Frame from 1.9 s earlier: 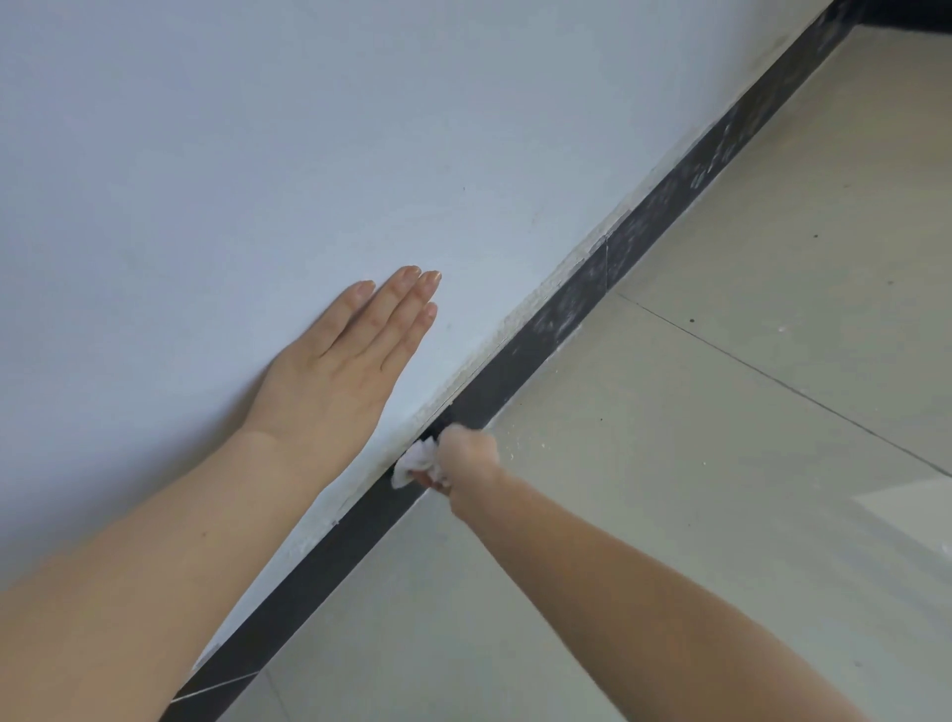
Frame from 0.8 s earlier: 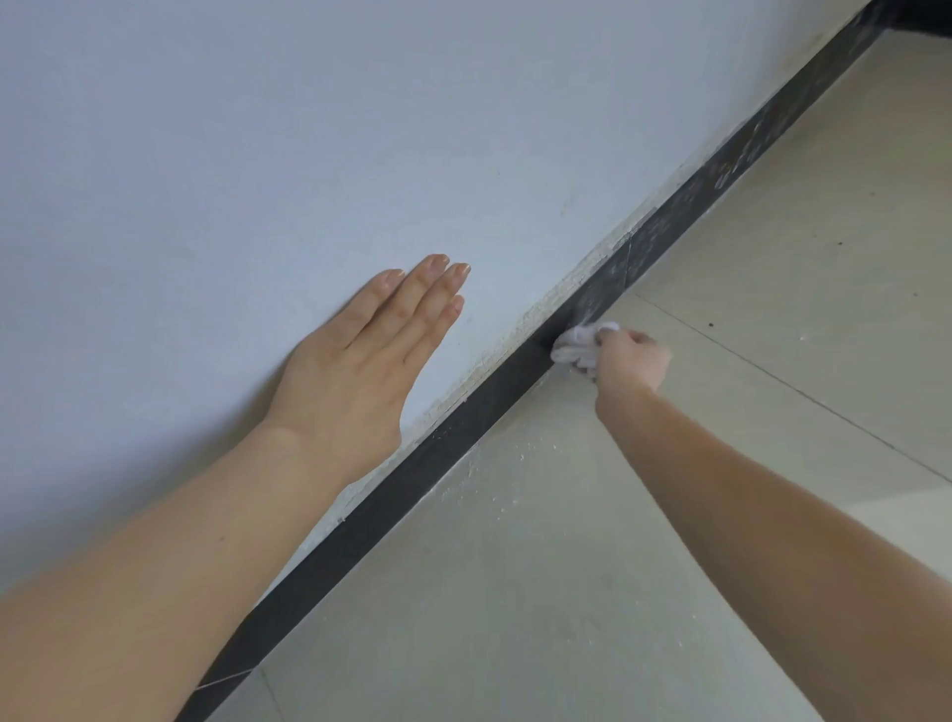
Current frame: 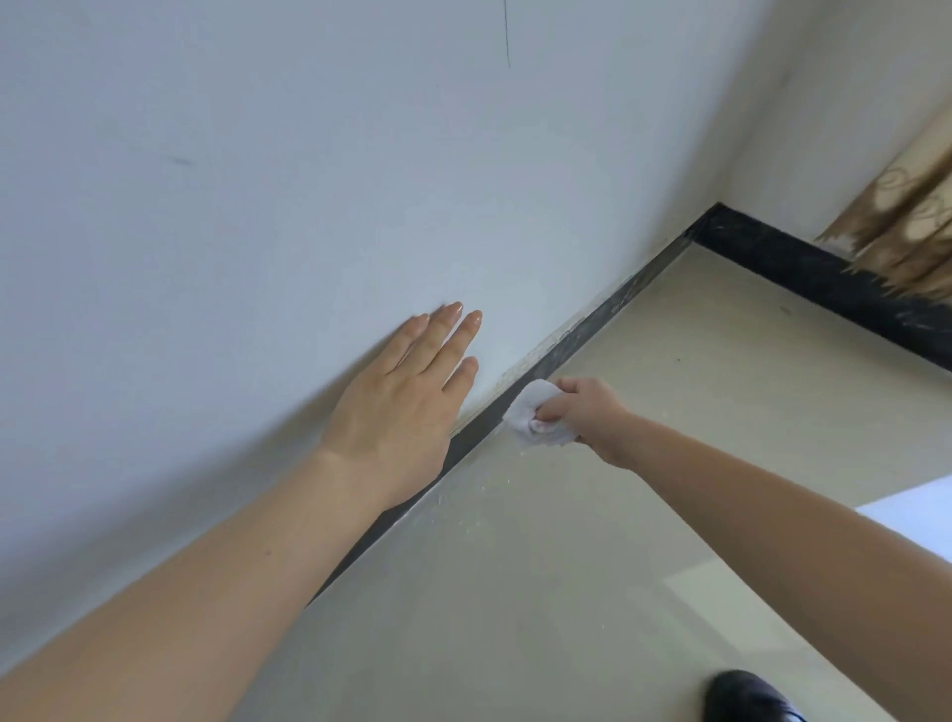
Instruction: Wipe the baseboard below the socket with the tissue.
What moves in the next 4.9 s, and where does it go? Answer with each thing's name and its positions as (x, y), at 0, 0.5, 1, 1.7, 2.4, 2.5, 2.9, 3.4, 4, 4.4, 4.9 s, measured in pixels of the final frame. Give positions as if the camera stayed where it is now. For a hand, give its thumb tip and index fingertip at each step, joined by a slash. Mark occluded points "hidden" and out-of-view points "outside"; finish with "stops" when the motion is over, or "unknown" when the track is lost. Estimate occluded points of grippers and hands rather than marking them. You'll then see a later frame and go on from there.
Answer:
white tissue: (535, 414) (603, 387) (609, 379) (514, 417) (513, 408) (521, 398) (567, 377) (519, 390) (569, 381) (581, 348) (566, 357)
left hand: (433, 407)/(453, 359) (530, 366)/(536, 333) (561, 312)/(571, 273) (530, 316)/(573, 272) (530, 319)/(571, 272) (531, 322)/(571, 275) (526, 320)/(568, 272) (523, 324)/(567, 277) (560, 311)/(599, 267) (573, 289)/(613, 240) (571, 289)/(611, 242)
right hand: (539, 417)/(532, 409) (593, 380)/(622, 389) (600, 375)/(615, 369) (523, 427)/(508, 419) (521, 405)/(506, 403) (528, 392)/(514, 386) (562, 389)/(562, 373) (528, 385)/(513, 384) (572, 377)/(567, 373) (592, 337)/(592, 337) (576, 346)/(569, 345)

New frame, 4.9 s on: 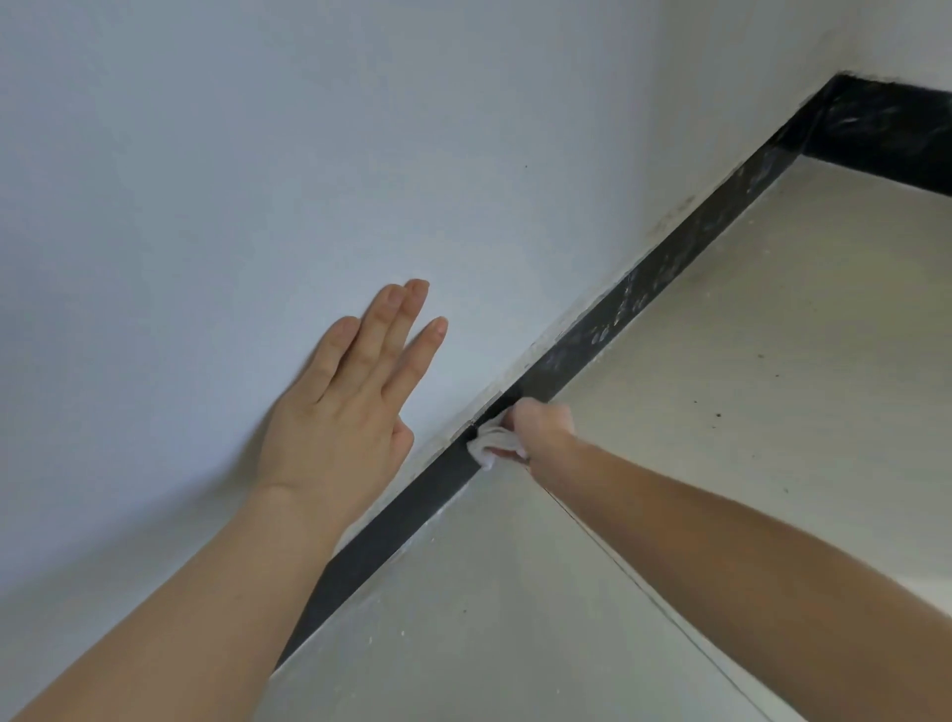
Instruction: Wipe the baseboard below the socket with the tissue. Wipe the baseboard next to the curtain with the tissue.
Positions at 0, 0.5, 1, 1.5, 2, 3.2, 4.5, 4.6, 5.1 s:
white tissue: (494, 441) (502, 425) (609, 368) (755, 321) (757, 326) (629, 350) (605, 306) (639, 273) (578, 380)
left hand: (394, 401)/(439, 313) (392, 402)/(438, 315) (412, 403)/(445, 306) (695, 299)/(702, 355) (752, 304)/(736, 307) (604, 197)/(608, 193) (607, 226)/(632, 170) (607, 222)/(624, 172) (599, 227)/(631, 169)
right hand: (508, 424)/(503, 417) (512, 401)/(517, 388) (623, 356)/(621, 352) (774, 309)/(705, 294) (775, 281)/(706, 266) (631, 363)/(633, 365) (608, 310)/(620, 308) (639, 274)/(652, 271) (585, 389)/(581, 378)

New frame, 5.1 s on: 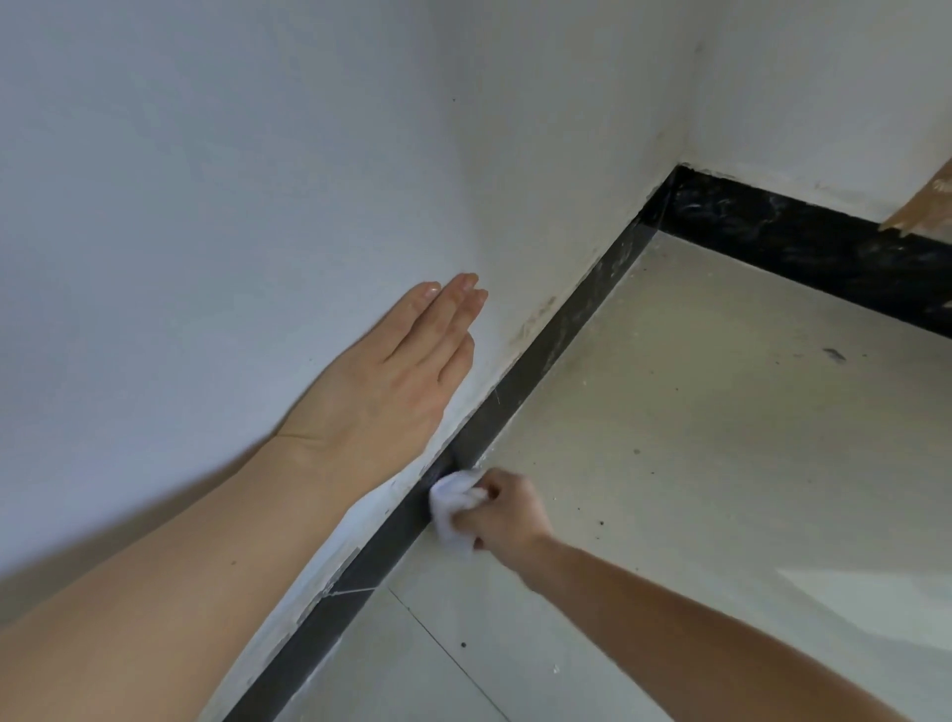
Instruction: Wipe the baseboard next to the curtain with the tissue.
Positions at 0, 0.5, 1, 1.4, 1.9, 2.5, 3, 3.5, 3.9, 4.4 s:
white tissue: (455, 505) (609, 290) (617, 275) (545, 349) (656, 211) (624, 283) (673, 225) (677, 185) (642, 237) (556, 370)
left hand: (440, 373)/(471, 302) (443, 368)/(462, 301) (550, 242)/(575, 154) (534, 251)/(562, 172) (531, 249)/(563, 167) (538, 246)/(564, 168) (536, 248)/(563, 172) (544, 261)/(572, 174) (544, 258)/(575, 172) (543, 250)/(569, 171)
right hand: (463, 515)/(458, 504) (600, 311)/(612, 299) (627, 281)/(623, 275) (553, 358)/(563, 345) (663, 220)/(659, 215) (635, 297)/(634, 291) (663, 243)/(663, 247) (690, 187)/(678, 198) (651, 246)/(649, 257) (558, 379)/(556, 364)

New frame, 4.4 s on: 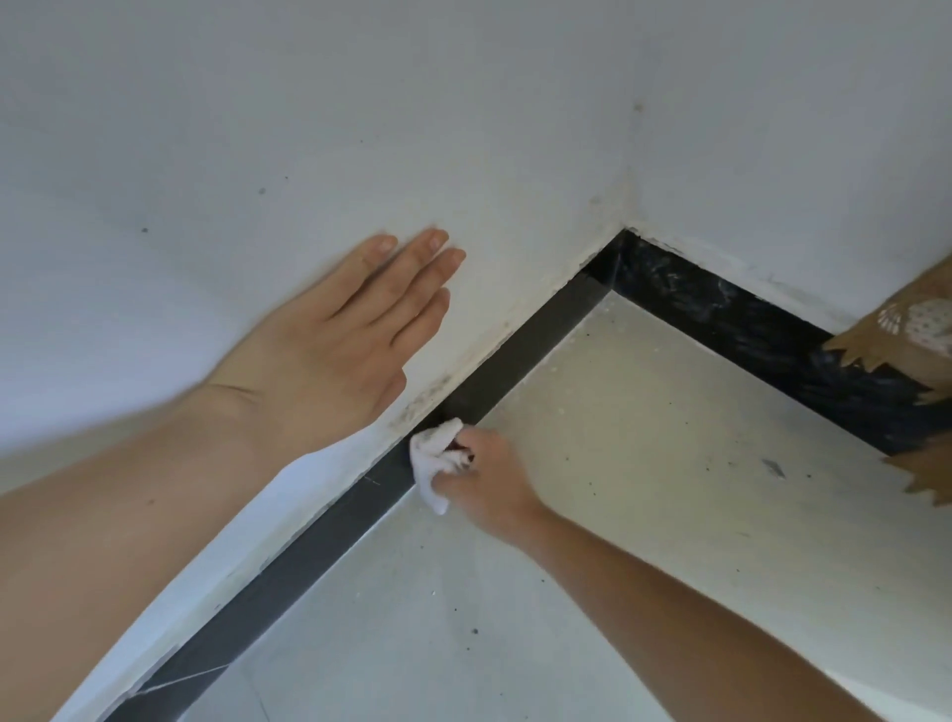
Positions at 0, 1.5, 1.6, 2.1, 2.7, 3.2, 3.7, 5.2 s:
white tissue: (437, 463) (632, 501) (723, 491) (658, 346) (614, 279) (616, 281) (643, 305) (704, 331)
left hand: (404, 346)/(440, 259) (554, 399)/(571, 253) (629, 352)/(646, 208) (562, 281)/(591, 184) (526, 263)/(545, 173) (520, 268)/(538, 184) (522, 270)/(546, 184) (519, 311)/(540, 219)
right hand: (443, 470)/(432, 459) (622, 472)/(635, 498) (716, 472)/(736, 497) (678, 381)/(639, 334) (671, 294)/(662, 280) (676, 323)/(675, 307) (664, 336)/(664, 333) (742, 359)/(717, 343)

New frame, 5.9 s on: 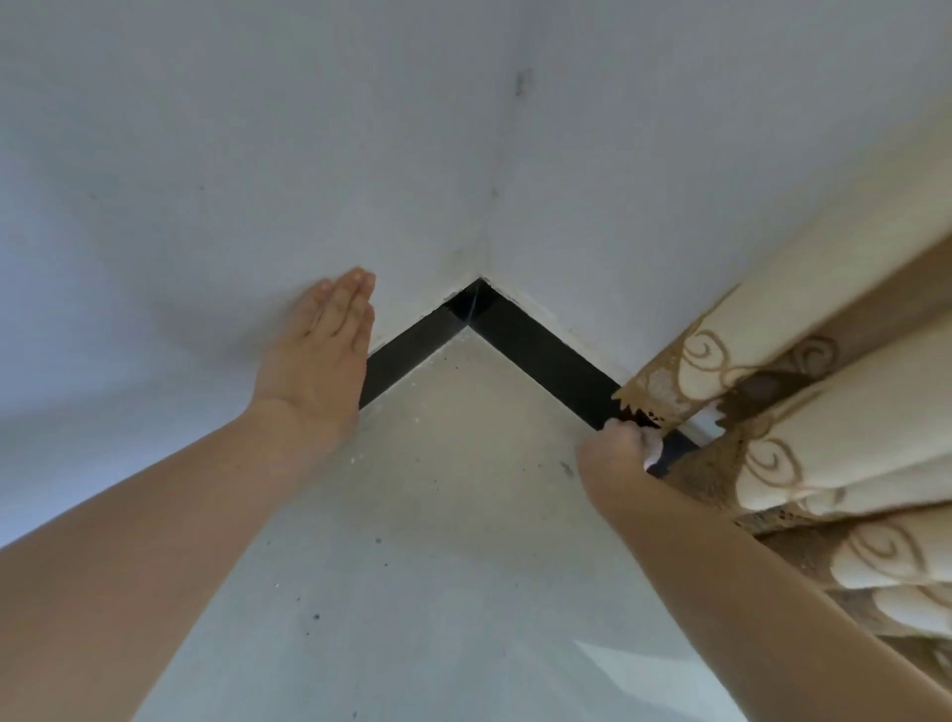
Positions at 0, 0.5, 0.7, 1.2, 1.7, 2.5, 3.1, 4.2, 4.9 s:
white tissue: (650, 447) (628, 560) (799, 694) (755, 612) (718, 545) (636, 463) (595, 417) (735, 520) (726, 529)
beige curtain with lace hem: (826, 409) outside outside outside (651, 200) (603, 207) (611, 208) (652, 239) (690, 273)
left hand: (364, 369)/(371, 287) (877, 406)/(745, 263) outside outside (783, 252)/(712, 239) (687, 189)/(638, 181) (686, 190)/(640, 195) (775, 268)/(699, 253) (850, 315)/(763, 275)
right hand: (594, 468)/(596, 458) (656, 581)/(623, 546) (833, 712)/(808, 714) (880, 644)/(851, 632) (744, 560)/(714, 526) (669, 491)/(655, 480) (618, 453)/(612, 444) (781, 562)/(758, 542) (757, 567)/(738, 543)

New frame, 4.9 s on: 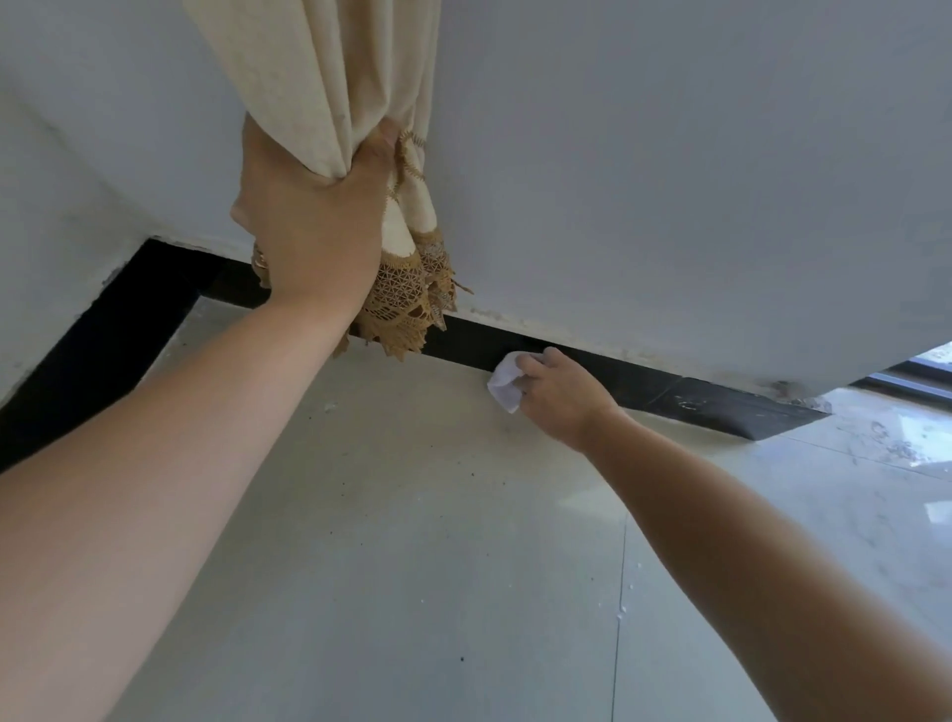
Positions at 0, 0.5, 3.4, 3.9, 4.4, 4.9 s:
white tissue: (510, 380) (565, 407) (745, 437) (505, 397) (463, 361) (478, 443)
beige curtain with lace hem: (350, 134) (434, 110) (528, 130) (496, 139) (412, 123) outside
left hand: (389, 108)/(323, 101) (504, 180)/(396, 130) (578, 227)/(454, 156) (542, 223)/(452, 162) (435, 203)/(398, 188) (446, 238)/(374, 203)
right hand: (543, 401)/(527, 387) (593, 433)/(580, 422) (749, 450)/(745, 432) (517, 397)/(511, 384) (465, 365)/(450, 349) (480, 427)/(473, 440)

